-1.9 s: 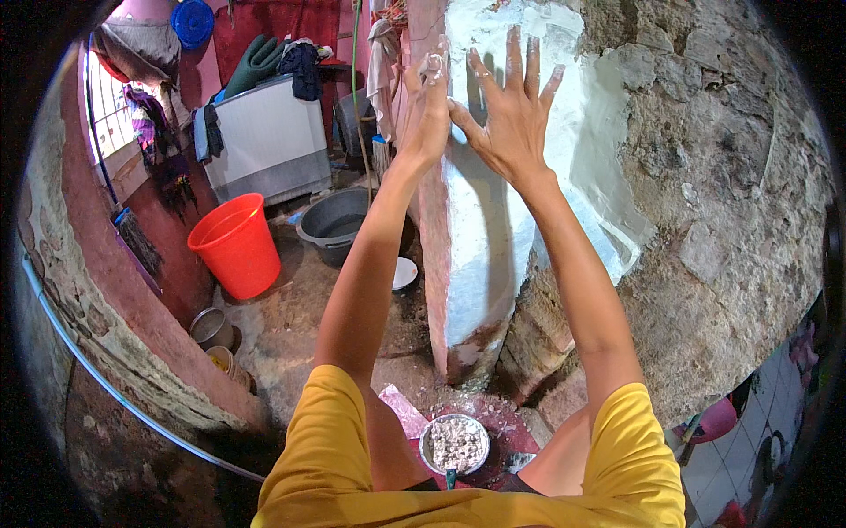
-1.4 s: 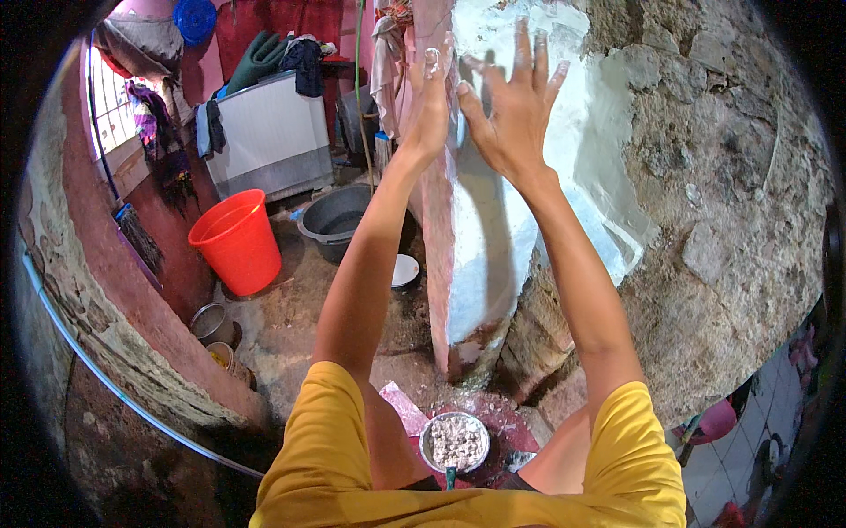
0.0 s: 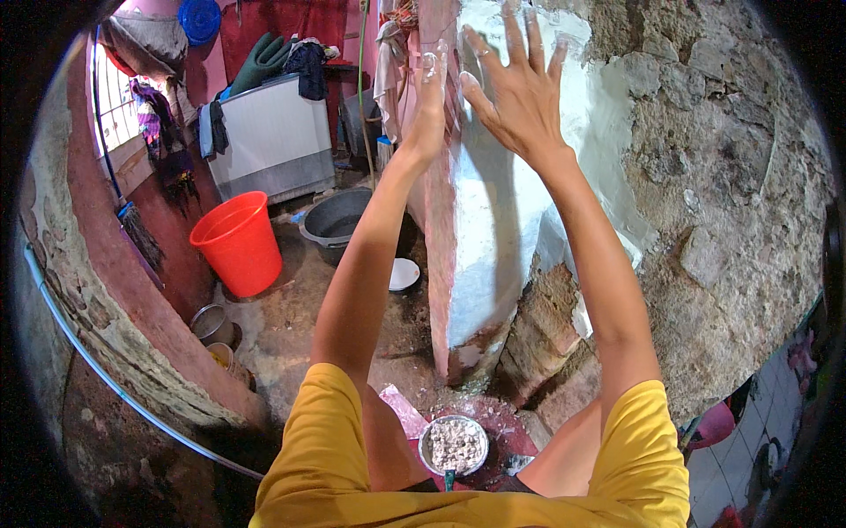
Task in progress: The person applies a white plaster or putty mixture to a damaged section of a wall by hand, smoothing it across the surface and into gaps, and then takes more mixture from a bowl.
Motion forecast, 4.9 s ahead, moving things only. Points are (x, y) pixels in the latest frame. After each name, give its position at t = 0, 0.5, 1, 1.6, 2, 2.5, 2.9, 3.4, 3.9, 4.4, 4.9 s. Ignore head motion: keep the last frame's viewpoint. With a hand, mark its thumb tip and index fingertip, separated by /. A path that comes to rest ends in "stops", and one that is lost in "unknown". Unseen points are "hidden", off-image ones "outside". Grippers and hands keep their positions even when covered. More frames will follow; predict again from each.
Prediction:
left hand: (433, 64)/(448, 41) (418, 57)/(423, 49) (419, 56)/(420, 47) (432, 51)/(445, 36) (424, 48)/(451, 38) (429, 71)/(446, 55) (443, 74)/(461, 59) unknown
right hand: (464, 84)/(468, 39) (460, 78)/(466, 31) (457, 76)/(458, 31) (469, 94)/(468, 47) (471, 106)/(465, 61) (478, 105)/(478, 69) (479, 101)/(479, 67) (480, 101)/(483, 68) (471, 118)/(476, 76) (468, 92)/(483, 38) (470, 92)/(492, 45)

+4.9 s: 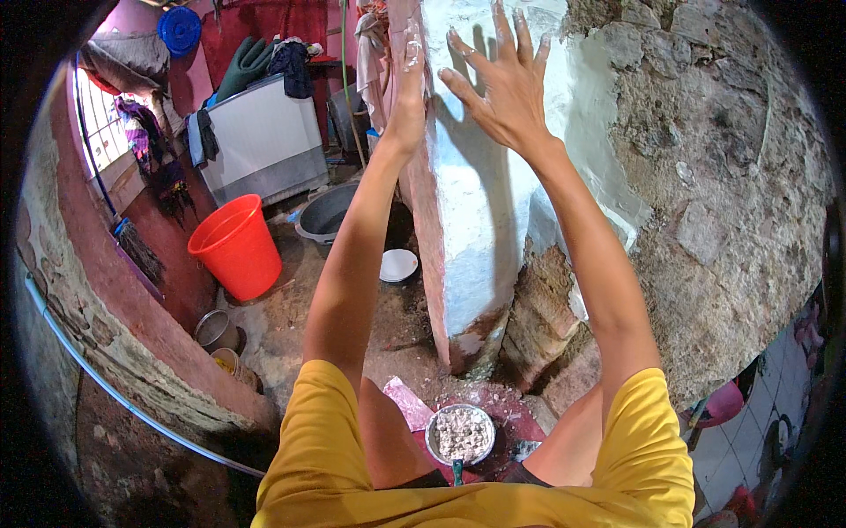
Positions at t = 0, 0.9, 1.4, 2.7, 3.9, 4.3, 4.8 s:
left hand: (408, 55)/(425, 42) (408, 27)/(417, 12) (406, 15)/(421, 5) (375, 21)/(397, 16) (354, 108)/(367, 91) (350, 259)/(359, 249) (350, 287)/(360, 274)
right hand: (445, 76)/(465, 26) (450, 36)/outside (442, 23)/outside (439, 20)/outside (490, 237)/(485, 208) (473, 441)/(474, 440) (468, 441)/(469, 436)

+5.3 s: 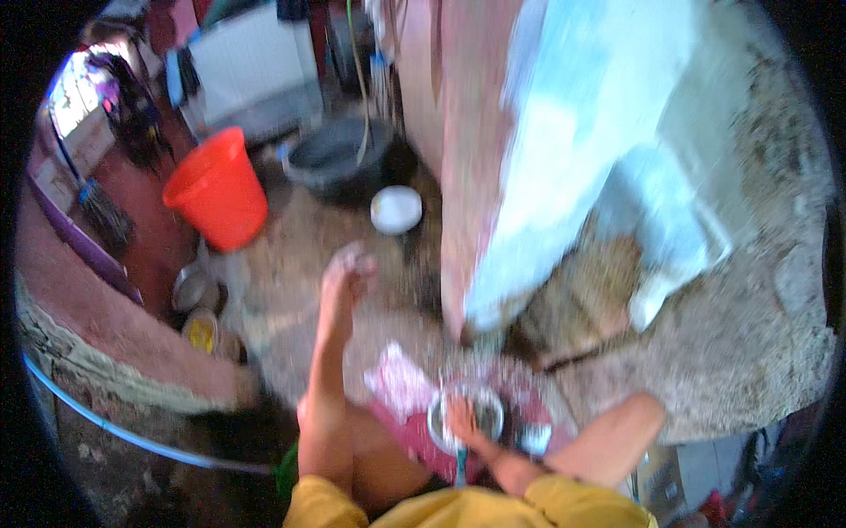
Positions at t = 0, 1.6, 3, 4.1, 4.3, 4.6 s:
lump of white putty: hidden (447, 395) (457, 365) (608, 92) hidden hidden
left hand: (343, 261)/(351, 246) (350, 255)/(364, 245) (339, 182)/(352, 167) unknown
right hand: (442, 415)/(444, 395) (447, 398)/(449, 390) (468, 360)/(453, 358) (638, 113)/(611, 102) unknown

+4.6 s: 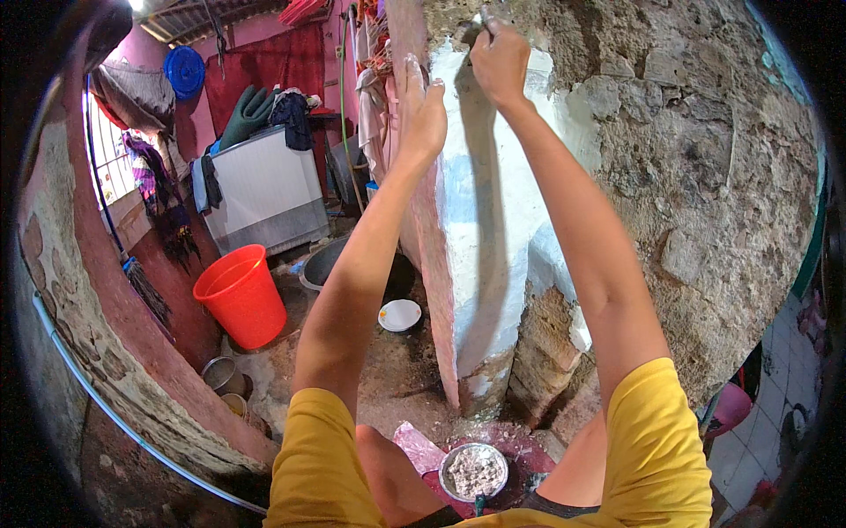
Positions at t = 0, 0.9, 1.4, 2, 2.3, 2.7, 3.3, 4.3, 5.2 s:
lump of white putty: (484, 20) (468, 28) (459, 33) (462, 34) (459, 34) (452, 37) (453, 32) (460, 34) (451, 36)
left hand: (438, 82)/(409, 57) (432, 54)/(426, 33) (446, 60)/(430, 29) (437, 62)/(423, 33) (439, 64)/(427, 31) (429, 61)/(434, 54) (413, 55)/(428, 54) (422, 53)/(426, 48) (423, 52)/(426, 47)
right hand: (481, 35)/(483, 17) (438, 65)/(453, 48) (458, 59)/(471, 28) (456, 50)/(462, 22) (458, 61)/(471, 28) (450, 64)/(464, 34) (431, 58)/(446, 34) (458, 72)/(460, 43) (460, 54)/(460, 37)

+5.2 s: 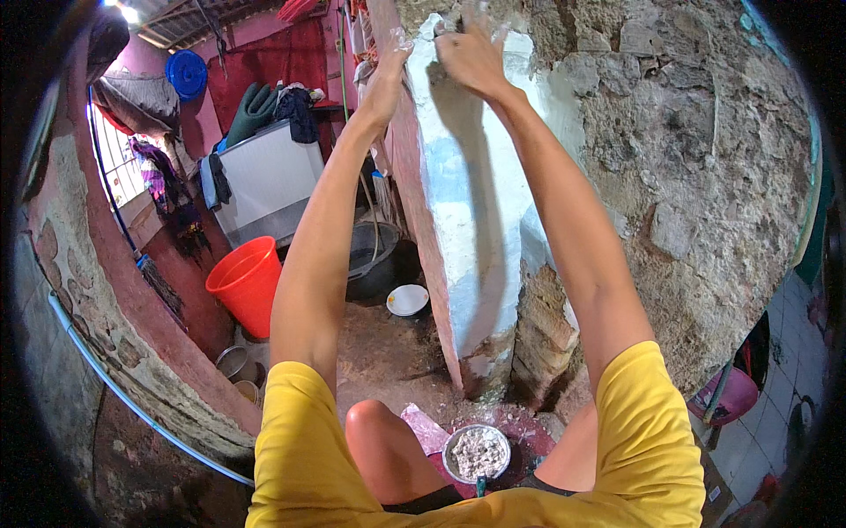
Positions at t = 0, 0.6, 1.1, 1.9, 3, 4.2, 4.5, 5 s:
left hand: (401, 46)/(408, 40) (404, 45)/(410, 35) (311, 242)/(312, 228) (349, 319)/(345, 307) (370, 323)/(370, 313) (375, 327)/(377, 319) stops
right hand: (440, 44)/(441, 28) (446, 39)/(455, 31) (465, 412)/(468, 408) (465, 464)/(457, 459) (468, 468)/(460, 462) (468, 462)/(473, 454) (473, 452)/(477, 447) (470, 438)/(464, 438)

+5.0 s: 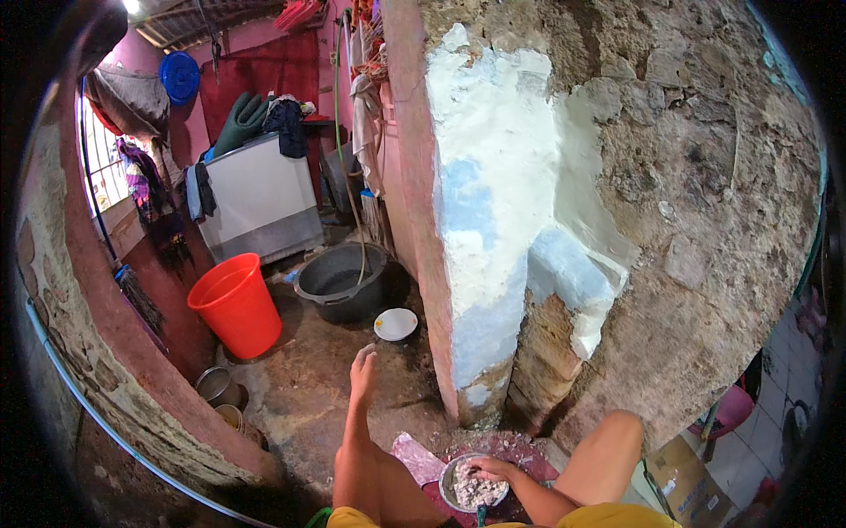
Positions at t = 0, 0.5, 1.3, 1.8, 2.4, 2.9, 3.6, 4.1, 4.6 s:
lump of white putty: (465, 470) (488, 341) (467, 20) (448, 32) (461, 34) (454, 38) (452, 33) (462, 30) (452, 35)
left hand: (365, 360)/(366, 350) (362, 357)/(362, 347) (403, 99)/(381, 71) (417, 93)/(401, 71) (399, 86)/(396, 77) (387, 84)/(388, 77) (387, 76)/(396, 80) (396, 76)/(397, 76) unknown
right hand: (462, 467)/(455, 467) (498, 342)/(488, 334) (463, 35)/(467, 33) (443, 44)/(479, 10) (453, 46)/(498, 20) (437, 56)/(464, 23) (453, 40)/(450, 37) (427, 38)/(453, 26) (453, 38)/(464, 24)

